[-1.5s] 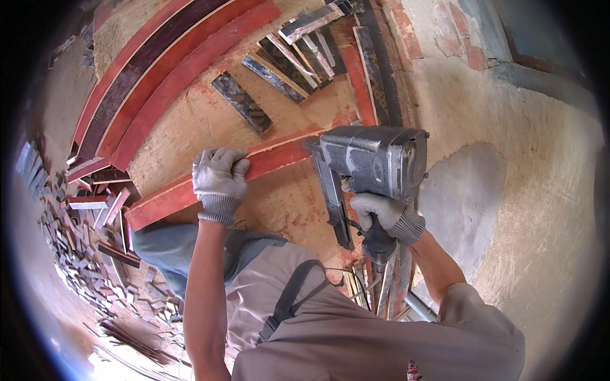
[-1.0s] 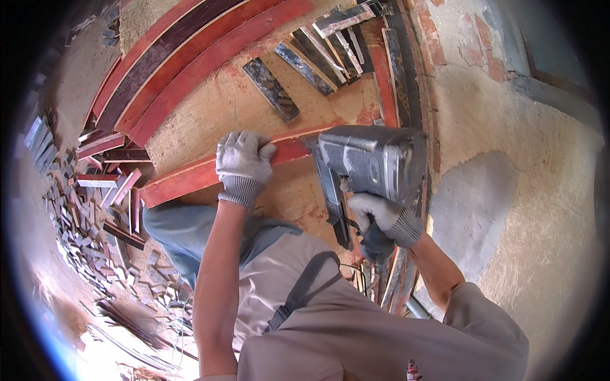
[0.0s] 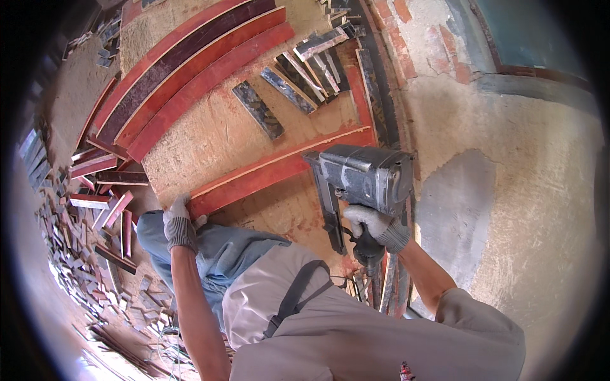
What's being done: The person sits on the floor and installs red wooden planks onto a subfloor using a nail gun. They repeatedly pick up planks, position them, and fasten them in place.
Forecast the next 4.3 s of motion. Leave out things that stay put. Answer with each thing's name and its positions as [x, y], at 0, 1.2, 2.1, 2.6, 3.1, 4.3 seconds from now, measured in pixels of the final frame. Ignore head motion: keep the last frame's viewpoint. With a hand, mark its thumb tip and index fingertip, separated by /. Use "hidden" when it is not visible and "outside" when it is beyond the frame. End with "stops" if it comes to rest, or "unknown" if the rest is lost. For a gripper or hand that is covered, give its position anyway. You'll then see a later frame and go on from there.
grey pneumatic nail gun: [360, 188] [313, 203] [313, 203] [290, 211] [263, 224] [313, 209]
left hand: [184, 195]/[187, 196] [210, 218]/[197, 202] [220, 209]/[206, 199] [226, 216]/[210, 203] [232, 215]/[214, 204] [219, 204]/[205, 199]
right hand: [343, 210]/[352, 225] [306, 224]/[316, 238] [306, 229]/[308, 222] [289, 232]/[299, 242] [275, 249]/[275, 239] [315, 235]/[311, 223]

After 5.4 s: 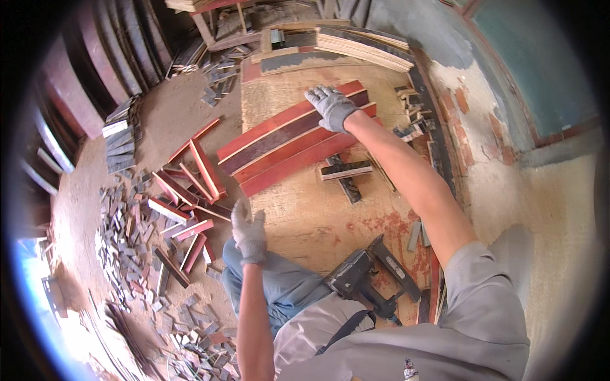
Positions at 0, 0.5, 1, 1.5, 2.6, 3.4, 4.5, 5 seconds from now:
dark purple plank: [291, 131] [296, 143] [337, 230] [342, 233] [337, 242] stops
red backing plank: hidden [300, 147] [336, 224] [340, 217] [339, 230] [335, 229] [341, 226] [341, 227]
left hand: [257, 212]/[239, 200] [242, 226]/[222, 219] [264, 229]/[253, 224] [261, 225]/[251, 225] [244, 229]/[244, 220] [236, 236]/[237, 226] [338, 248]/[338, 222] [335, 243]/[339, 223]
right hand: [323, 117]/[311, 95] [328, 137]/[330, 130] [374, 228]/[376, 207] [412, 223]/[420, 210] [423, 229]/[419, 225] [410, 231]/[413, 222] [407, 227]/[407, 225] [401, 230]/[402, 228]

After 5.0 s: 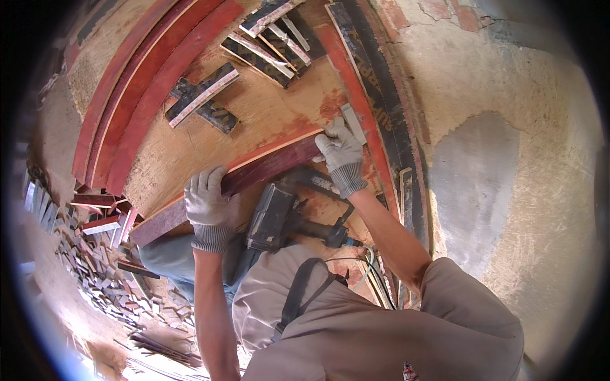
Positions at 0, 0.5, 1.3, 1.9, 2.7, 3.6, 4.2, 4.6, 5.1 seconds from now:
grey pneumatic nail gun: [282, 217] [282, 217] [282, 217] [364, 212] [382, 170] [343, 184] [343, 185] [344, 190] [336, 191]
red backing plank: [233, 168] [237, 165] [232, 168] [231, 169] [234, 169] [223, 178] [225, 168] [239, 162] [238, 163]
left hand: [235, 191]/[224, 168] [261, 183]/[254, 157] [260, 161]/[254, 157] [260, 159]/[254, 156] [262, 159]/[255, 157] [255, 159]/[251, 156] [129, 216]/[131, 230] [146, 217]/[152, 218] [150, 217]/[155, 217]
right hand: [319, 136]/[321, 131] [315, 139]/[319, 132] [322, 164]/[337, 142] [354, 225]/[354, 213] [369, 195]/[377, 206] [331, 212]/[343, 228] [335, 208]/[341, 222] [334, 214]/[345, 228] [322, 218]/[333, 233]

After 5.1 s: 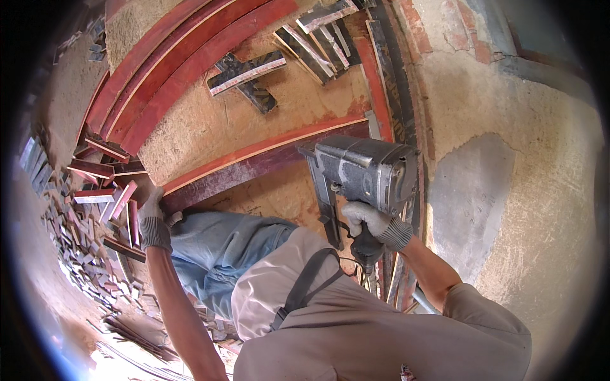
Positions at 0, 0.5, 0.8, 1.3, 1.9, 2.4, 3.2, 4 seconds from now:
grey pneumatic nail gun: [362, 179] [353, 185] [340, 186] [349, 191] [337, 191] [350, 197] [310, 194] [292, 202]
dark purple plank: [260, 165] [270, 160] [276, 158] [283, 156] [275, 155] [285, 145] stops
red backing plank: [257, 150] [267, 144] [272, 143] [278, 142] [270, 142] [280, 131] [277, 134] [274, 135]
left hand: [158, 187]/[162, 189] [169, 187]/[174, 190] [178, 183]/[184, 190] [192, 185]/[193, 188] [202, 208]/[186, 192] [192, 186]/[194, 183] [217, 190]/[213, 187] [233, 200]/[215, 186]
right hand: [341, 207]/[349, 223] [334, 214]/[345, 228] [324, 217]/[336, 229] [330, 215]/[341, 233] [319, 218]/[331, 236] [337, 222]/[347, 237] [295, 224]/[307, 236] [284, 237]/[287, 233]

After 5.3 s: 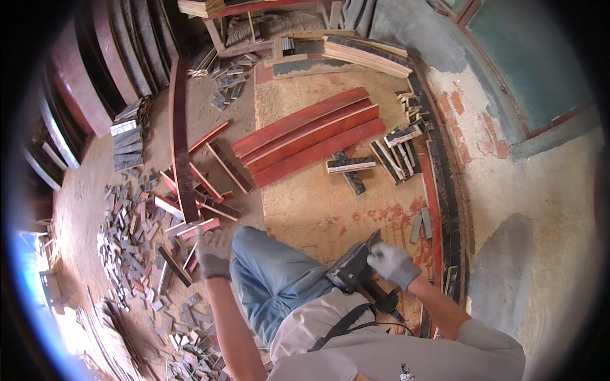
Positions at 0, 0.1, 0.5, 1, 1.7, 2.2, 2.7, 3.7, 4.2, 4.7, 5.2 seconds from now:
bright red plank: [315, 137] [315, 137] [313, 141] [339, 115] [342, 221] [337, 221] [344, 226] [353, 201] [356, 206] [350, 222] [349, 222]
red plank with brown underside: hidden hidden hidden [315, 156] [285, 171] [311, 200] [335, 217] [337, 233] [323, 230] [341, 214] [346, 213]
left hand: [197, 228]/[212, 228] [227, 229]/[229, 224] [264, 224]/[250, 213] [268, 190]/[256, 181] [230, 214]/[226, 209] [223, 234]/[220, 224] [261, 218]/[258, 210] [268, 228]/[253, 213] [260, 230]/[259, 220] [258, 220]/[256, 215] [257, 222]/[257, 223]
right hand: [370, 261]/[376, 249] [371, 217]/[374, 205] [334, 139]/[329, 125] [380, 148]/[394, 129] [356, 221]/[355, 212] [400, 207]/[402, 200] [410, 225]/[412, 216] [420, 194]/[420, 190] [448, 207]/[440, 206] [430, 207]/[424, 206] [419, 201]/[417, 199]

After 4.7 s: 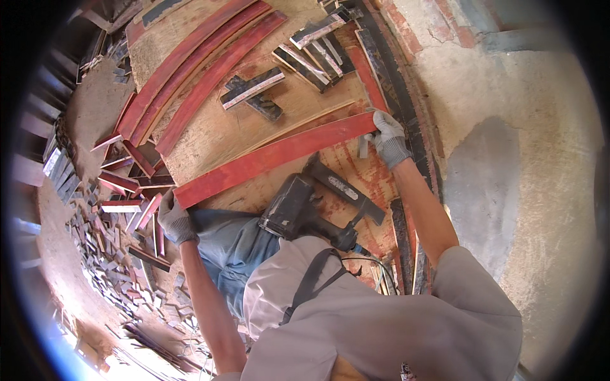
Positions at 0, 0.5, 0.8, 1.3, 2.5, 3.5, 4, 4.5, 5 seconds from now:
grey pneumatic nail gun: [299, 210] [299, 210] [299, 210] [299, 210] [299, 210] [299, 210] [299, 210] [299, 210] [400, 167]
left hand: [177, 193]/[174, 188] [177, 196]/[179, 196] [180, 198]/[180, 197] [178, 197]/[180, 193] [176, 208]/[171, 207] [284, 168]/[272, 142] [284, 149]/[273, 145] stops
right hand: [377, 111]/[369, 110] [360, 106]/[358, 103] [365, 101]/[361, 98] [364, 99]/[359, 96] [350, 119]/[351, 116] [351, 115]/[353, 118] [349, 119]/[351, 119] [312, 227]/[326, 187] [383, 196]/[384, 185]

